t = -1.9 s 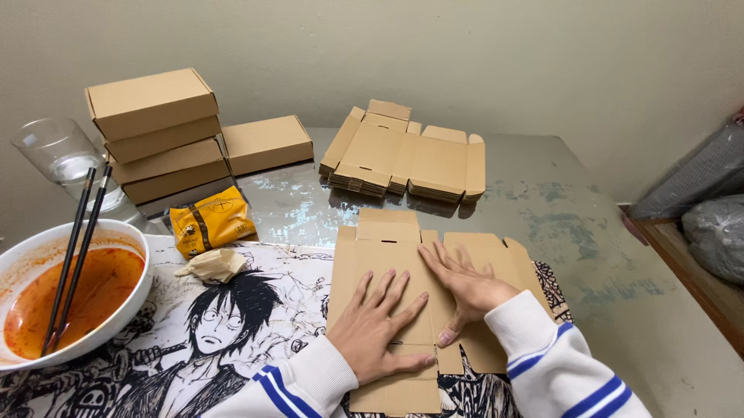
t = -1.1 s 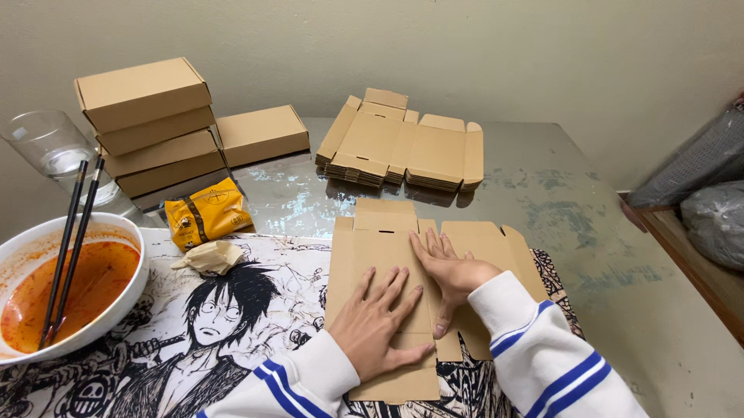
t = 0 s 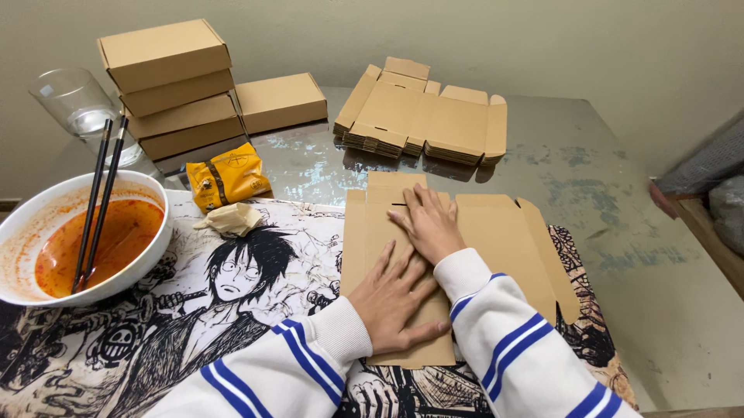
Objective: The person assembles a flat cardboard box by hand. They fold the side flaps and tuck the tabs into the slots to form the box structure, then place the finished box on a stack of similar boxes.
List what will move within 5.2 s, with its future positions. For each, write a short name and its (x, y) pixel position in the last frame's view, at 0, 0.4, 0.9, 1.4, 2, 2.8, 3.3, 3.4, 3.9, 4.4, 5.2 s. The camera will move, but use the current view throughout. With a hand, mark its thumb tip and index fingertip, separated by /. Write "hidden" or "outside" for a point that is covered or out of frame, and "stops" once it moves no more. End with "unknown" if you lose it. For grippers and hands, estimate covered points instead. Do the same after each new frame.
flat brown cardboard box blank: (449, 258) (449, 258) (449, 258) (449, 258) (449, 258) (449, 258) (449, 258) (449, 258) (449, 258) (488, 232) (420, 77)
left hand: (448, 333)/(450, 273) (429, 303)/(424, 268) (409, 278)/(381, 235) (398, 229)/(389, 205) (393, 230)/(390, 203) (392, 230)/(390, 203) (374, 229)/(378, 194) (355, 231)/(359, 207) (359, 254)/(358, 226) (321, 270)/(378, 236) (386, 177)/(389, 186)
right hand: (389, 220)/(405, 201) (401, 213)/(404, 198) (400, 214)/(407, 196) (400, 216)/(407, 196) (397, 215)/(407, 196) (455, 238)/(455, 219) (546, 247)/(555, 223) (567, 253)/(567, 241) (575, 280)/(569, 273) (712, 248)/(660, 228) (492, 196)/(473, 191)

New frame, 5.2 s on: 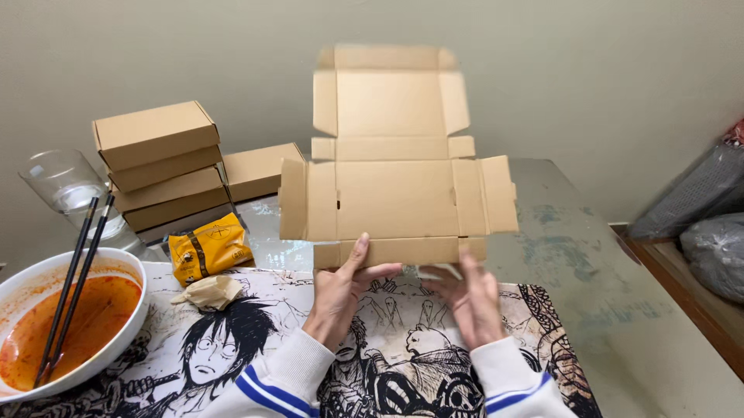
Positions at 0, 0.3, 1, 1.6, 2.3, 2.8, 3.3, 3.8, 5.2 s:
flat brown cardboard box blank: (392, 152) (393, 182) (395, 180) (390, 174) (397, 173) (389, 171) (407, 171) (401, 181) (413, 184)
left hand: (362, 245)/(366, 253) (369, 263)/(381, 261) (364, 266)/(356, 265) (356, 267)/(325, 266) (365, 265)/(359, 262) (353, 266)/(338, 275) (359, 268)/(353, 270) (361, 267)/(355, 257) (365, 270)/(361, 256)
right hand: (464, 261)/(447, 255) (440, 266)/(436, 267) (444, 269)/(446, 274) (448, 270)/(446, 267) (450, 274)/(451, 276) (451, 270)/(452, 266) (453, 265)/(474, 277) (457, 263)/(463, 268) (450, 268)/(446, 273)

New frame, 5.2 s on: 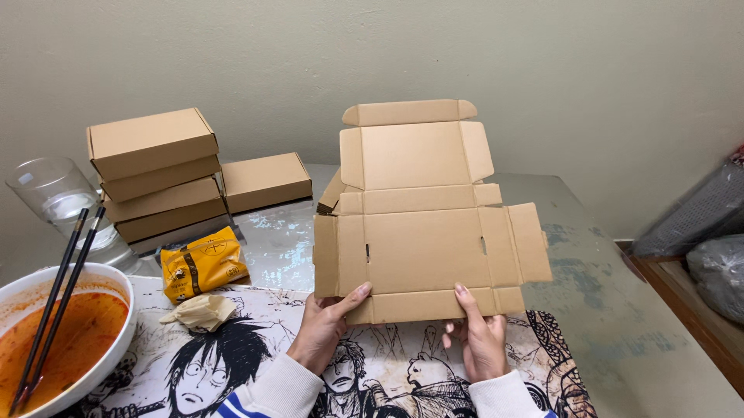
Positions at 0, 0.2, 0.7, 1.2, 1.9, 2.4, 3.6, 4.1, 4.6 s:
flat brown cardboard box blank: (418, 203) (418, 206) (427, 212) (432, 214) (389, 234) (375, 243) (348, 235) (352, 237) (357, 237)
left hand: (366, 296)/(362, 279) (367, 297)/(367, 288) (374, 298)/(362, 285) (383, 299)/(382, 290) (316, 265)/(356, 274) (381, 306)/(380, 307) (372, 297)/(375, 303) (375, 298)/(383, 305) (384, 302)/(374, 312)
right hand: (456, 295)/(452, 299) (456, 293)/(454, 306) (439, 302)/(438, 308) (434, 302)/(438, 304) (444, 322)/(448, 308) (459, 294)/(457, 285) (453, 294)/(446, 308) (438, 300)/(434, 298) (430, 309)/(429, 307)

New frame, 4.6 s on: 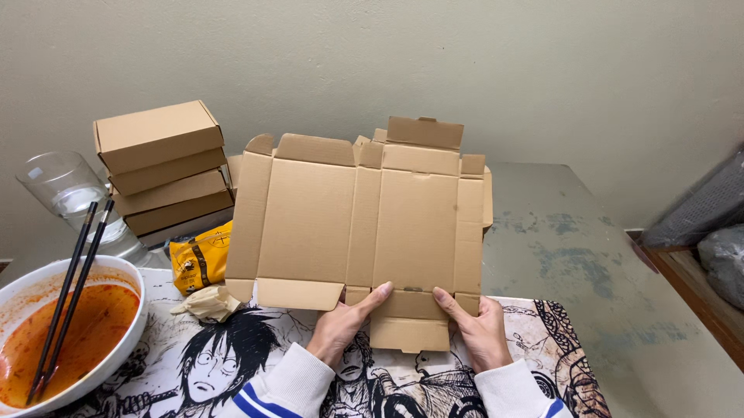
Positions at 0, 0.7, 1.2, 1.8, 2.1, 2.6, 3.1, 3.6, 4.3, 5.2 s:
flat brown cardboard box blank: (364, 229) (361, 233) (375, 222) (371, 210) (371, 208) (372, 208) (376, 211) (391, 211) (414, 205) (449, 228)
left hand: (393, 294)/(383, 303) (399, 300)/(387, 282) (376, 286)/(381, 278) (359, 279)/(365, 270) (365, 276)/(376, 272) (368, 281)/(377, 275) (371, 281)/(382, 276) (375, 286)/(385, 285) (375, 286)/(373, 280) (393, 305)/(390, 276)
right hand: (439, 300)/(437, 298) (435, 301)/(436, 297) (457, 290)/(459, 297) (451, 295)/(446, 295) (460, 286)/(454, 288) (470, 282)/(462, 285) (457, 292)/(459, 284) (464, 290)/(464, 287) (469, 288)/(465, 287) (456, 284)/(431, 286)

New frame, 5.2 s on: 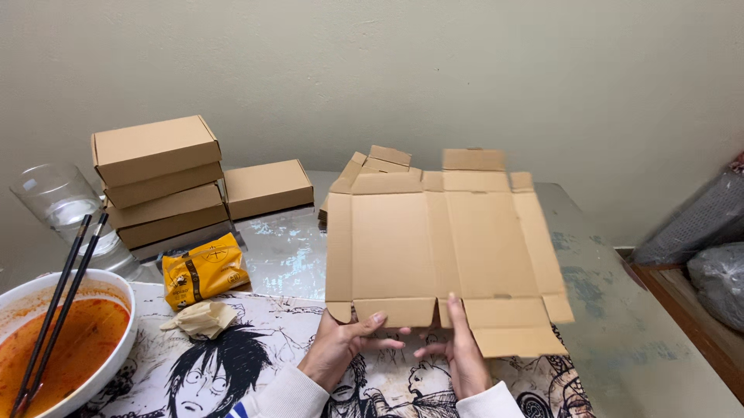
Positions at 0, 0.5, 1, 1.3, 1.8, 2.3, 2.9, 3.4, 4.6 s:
flat brown cardboard box blank: (443, 245) (444, 247) (446, 241) (444, 245) (450, 243) (461, 235) (434, 237) (430, 228) (436, 204)
left hand: (387, 322)/(384, 292) (369, 313)/(354, 303) (381, 322)/(374, 308) (383, 324)/(372, 315) (391, 338)/(390, 330) (401, 343)/(400, 340) (394, 341)/(381, 301) (390, 328)/(378, 295) (372, 312)/(371, 307)
right hand: (450, 302)/(425, 303) (463, 300)/(440, 318) (460, 301)/(445, 316) (454, 308)/(447, 305) (447, 311)/(461, 296) (444, 313)/(450, 308) (454, 306)/(452, 306) (429, 319)/(435, 326) (456, 307)/(458, 297)

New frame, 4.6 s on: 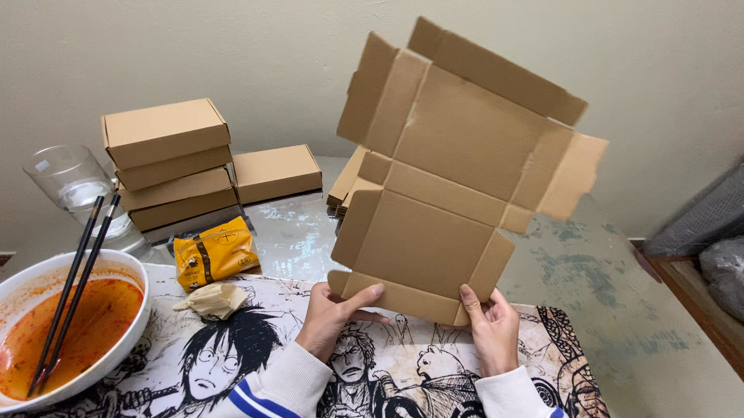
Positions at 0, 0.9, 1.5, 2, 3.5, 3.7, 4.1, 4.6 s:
flat brown cardboard box blank: (448, 189) (413, 186) (421, 182) (421, 190) (402, 215) (386, 230) (372, 220) (364, 218)
left hand: (381, 296)/(380, 292) (386, 299)/(375, 294) (377, 296)/(369, 290) (385, 303)/(388, 294) (385, 299)/(367, 307) (363, 286)/(360, 281) (372, 285)/(367, 288) (396, 305)/(388, 296)
right hand: (465, 293)/(467, 284) (468, 296)/(467, 298) (466, 292)/(469, 300) (458, 294)/(457, 302) (436, 316)/(443, 319) (438, 316)/(440, 308) (432, 315)/(432, 321) (447, 300)/(449, 311)

